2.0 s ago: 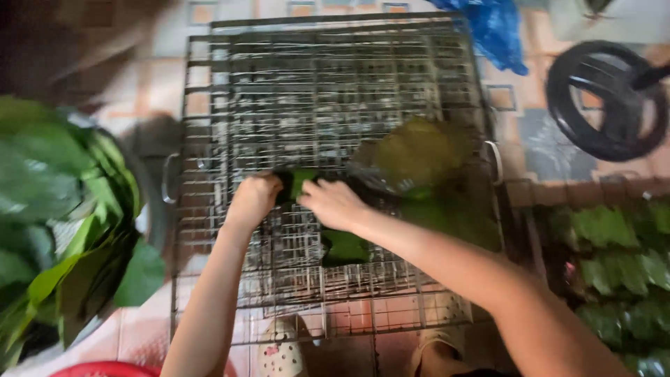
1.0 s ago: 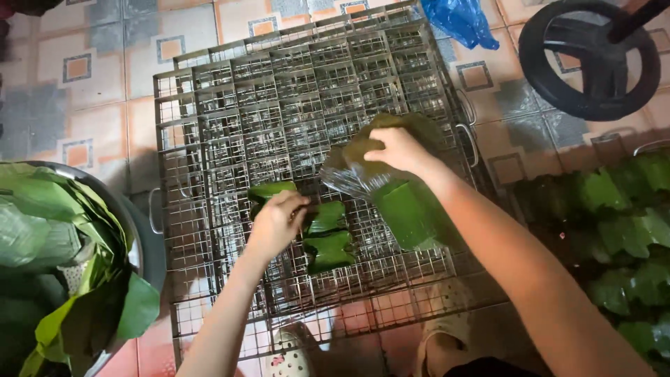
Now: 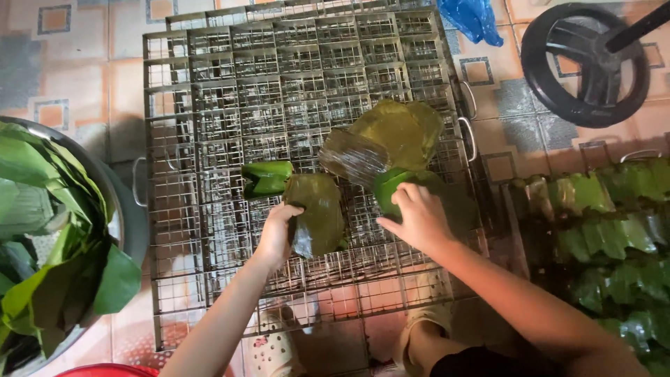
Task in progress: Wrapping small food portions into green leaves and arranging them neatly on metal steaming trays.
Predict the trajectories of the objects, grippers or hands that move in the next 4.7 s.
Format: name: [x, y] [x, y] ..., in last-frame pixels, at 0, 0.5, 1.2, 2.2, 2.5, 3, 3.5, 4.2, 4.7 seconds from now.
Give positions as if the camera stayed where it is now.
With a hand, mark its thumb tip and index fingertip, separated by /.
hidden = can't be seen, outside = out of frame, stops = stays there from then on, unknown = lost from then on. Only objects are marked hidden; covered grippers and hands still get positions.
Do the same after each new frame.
green banana leaf piece: [406, 196] [412, 197] [323, 222] [305, 213] [309, 214] [307, 236] [266, 207] [271, 212] [280, 209]
left hand: [299, 208]/[309, 201] [300, 205]/[313, 200] [305, 208]/[320, 204] [278, 207]/[311, 197] [284, 208]/[305, 197] [292, 247]/[309, 210] [287, 216]/[282, 193] [247, 226]/[248, 210] [262, 219]/[263, 218]
right hand: [383, 222]/[398, 204] [406, 206]/[411, 210] [349, 217]/[348, 218] [315, 258]/[314, 242] [325, 241]/[324, 238] [327, 211]/[325, 198] [298, 203]/[301, 201] [305, 203]/[278, 207] [312, 200]/[299, 195]

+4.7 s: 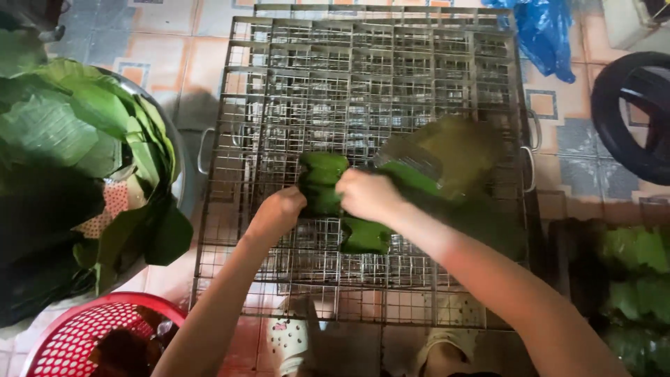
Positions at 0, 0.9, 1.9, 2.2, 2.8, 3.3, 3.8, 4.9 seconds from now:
green banana leaf piece: [321, 199] [317, 185] [320, 191] stops
green banana leaf piece: [408, 181] [395, 181] [382, 204] [360, 212] [315, 225] [312, 224] [312, 234] [322, 231]
olive-brown leaf piece: [410, 159] hidden [344, 188] hidden hidden hidden hidden hidden
left hand: [301, 205]/[302, 204] [338, 205]/[341, 198] [337, 196]/[342, 174] [340, 197]/[357, 189] [287, 224]/[288, 204] [341, 236]/[338, 222] [282, 246]/[288, 231] [303, 236]/[307, 230]
right hand: [352, 198]/[340, 190] [401, 159]/[409, 149] [397, 186]/[404, 175] [361, 202]/[379, 178] [339, 229]/[340, 228] [341, 232]/[341, 227] [335, 236]/[307, 232] [454, 155]/[461, 143]

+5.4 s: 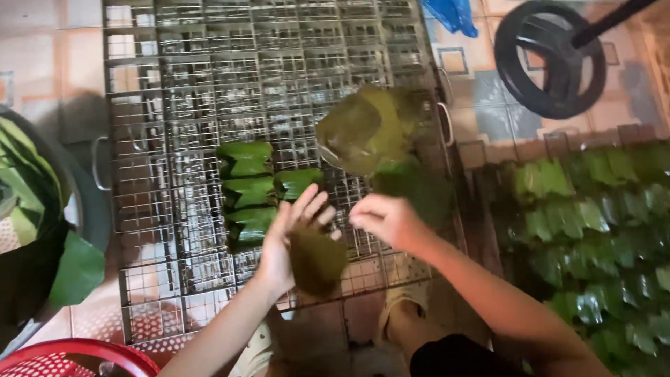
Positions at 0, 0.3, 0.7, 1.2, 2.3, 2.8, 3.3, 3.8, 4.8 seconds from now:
olive-brown leaf piece: [316, 260] [299, 289] [304, 278] [309, 236] hidden hidden hidden hidden hidden
green banana leaf piece: [410, 188] [393, 189] [405, 187] [352, 255] [308, 245] [294, 245] [311, 248] [318, 246] hidden
olive-brown leaf piece: hidden hidden hidden hidden hidden hidden [350, 121] [343, 119] [314, 259]
left hand: [293, 206]/[313, 188] [303, 236]/[305, 223] [253, 298]/[314, 280] [291, 232]/[306, 230] [301, 256]/[299, 227] [326, 265]/[327, 230] [294, 266]/[293, 255] [287, 266]/[290, 264] [310, 269]/[306, 241]
right hand: [355, 221]/[354, 213] [395, 214]/[401, 190] [422, 193]/[424, 186] [385, 234]/[386, 237] [321, 243]/[322, 244] [331, 251]/[328, 244] [325, 251]/[304, 252] [346, 153]/[331, 131] [392, 202]/[399, 181]

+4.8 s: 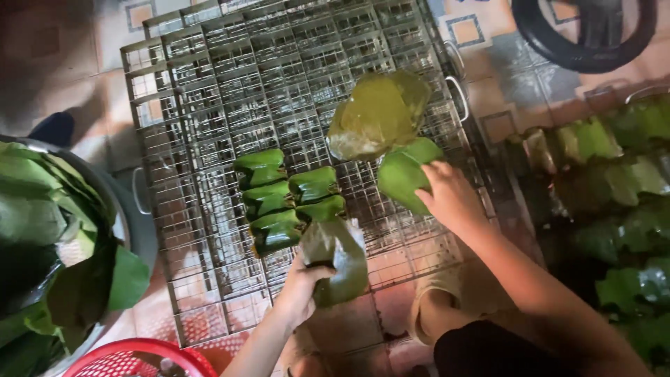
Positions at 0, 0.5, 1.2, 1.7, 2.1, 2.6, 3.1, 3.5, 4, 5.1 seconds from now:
olive-brown leaf piece: [334, 261] [340, 262] [345, 263] [352, 251] [355, 250] hidden hidden hidden hidden hidden
green banana leaf piece: [410, 175] [418, 178] [417, 174] [427, 174] [380, 240] [377, 266] [363, 239] [364, 238] [372, 242] [371, 240]
left hand: [333, 270]/[329, 242] [331, 265]/[330, 248] [335, 260]/[338, 249] [337, 246]/[351, 238] [328, 234]/[362, 228] [379, 267]/[384, 255] [381, 250]/[382, 222] [396, 249]/[397, 231] [367, 258]/[365, 251] [364, 256]/[364, 249]
right hand: [413, 194]/[419, 171] [427, 195]/[447, 174] [413, 197]/[419, 190] [461, 196]/[445, 172] [394, 244]/[408, 254] [385, 249]/[394, 236] [392, 240]/[393, 236] [404, 242]/[403, 236] [395, 242]/[366, 244] [374, 144]/[385, 138]

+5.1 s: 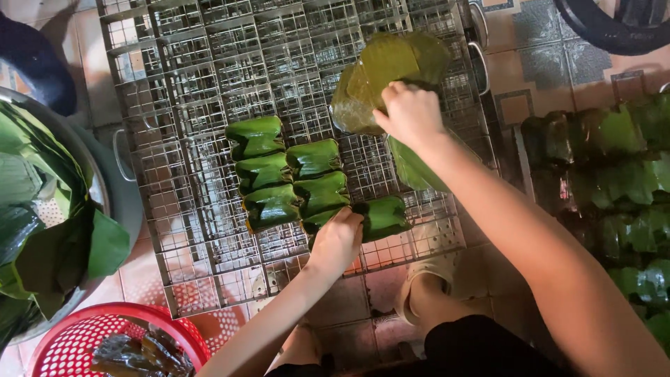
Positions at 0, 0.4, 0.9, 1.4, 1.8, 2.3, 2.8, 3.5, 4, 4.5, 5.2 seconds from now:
olive-brown leaf piece: [389, 73] [387, 73] [340, 190] [349, 209] [359, 202] hidden hidden hidden hidden hidden [260, 181]
green banana leaf piece: [421, 161] [421, 161] [433, 147] [433, 149] [426, 166] [366, 203] [369, 210] [380, 208] [368, 214] [367, 216] [315, 143]
green banana leaf piece: hidden hidden hidden hidden hidden [439, 149] [437, 152] [392, 172] [386, 175] [386, 177] [438, 109]
left hand: [360, 228]/[360, 221] [354, 214]/[359, 206] [341, 198]/[347, 188] [344, 215]/[346, 206] [341, 200]/[350, 193] [360, 202]/[367, 197] [364, 211]/[369, 205] [389, 216]/[386, 202] [389, 226]/[381, 225] [384, 227]/[380, 225] [266, 183]/[258, 156]
right hand: [381, 109]/[393, 103] [411, 73]/[414, 81] [419, 197]/[422, 189] [445, 185]/[449, 177] [449, 180]/[442, 168] [396, 214]/[383, 204] [454, 191]/[460, 172] [418, 204]/[416, 196] [392, 234]/[391, 215] [391, 242]/[390, 222] [448, 157]/[451, 143]

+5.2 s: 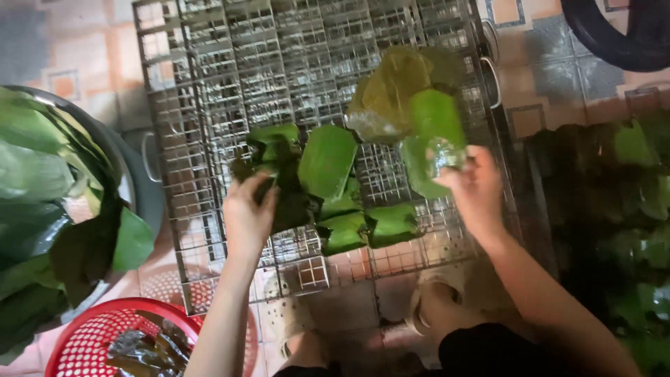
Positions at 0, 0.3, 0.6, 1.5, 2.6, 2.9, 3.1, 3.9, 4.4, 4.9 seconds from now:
olive-brown leaf piece: [270, 191] [299, 188] hidden hidden hidden hidden hidden hidden hidden hidden
green banana leaf piece: [438, 130] [327, 204] [350, 205] [375, 188] [384, 196] [383, 193] [385, 194] [372, 203] stops
olive-brown leaf piece: hidden hidden hidden [395, 92] [395, 92] [388, 93] [388, 94] [142, 356] [226, 375] hidden
olive-brown leaf piece: hidden hidden hidden hidden hidden hidden hidden [401, 82] [388, 106] [310, 240]
left hand: [275, 194]/[268, 168] [316, 207]/[311, 184] [317, 195]/[350, 193] [352, 186]/[355, 164] [362, 206]/[364, 201] [356, 209]/[363, 201] [364, 203]/[364, 199] [160, 356]/[122, 369] [237, 350]/[233, 350] [302, 244]/[315, 234]
right hand: [446, 172]/[449, 159] [413, 183]/[408, 173] [359, 245]/[342, 237] [394, 187]/[396, 183] [394, 147]/[393, 154] [399, 97]/[428, 79] [398, 95]/[414, 93] [407, 77]/[430, 53] [398, 89]/[406, 77] [304, 193]/[304, 183]

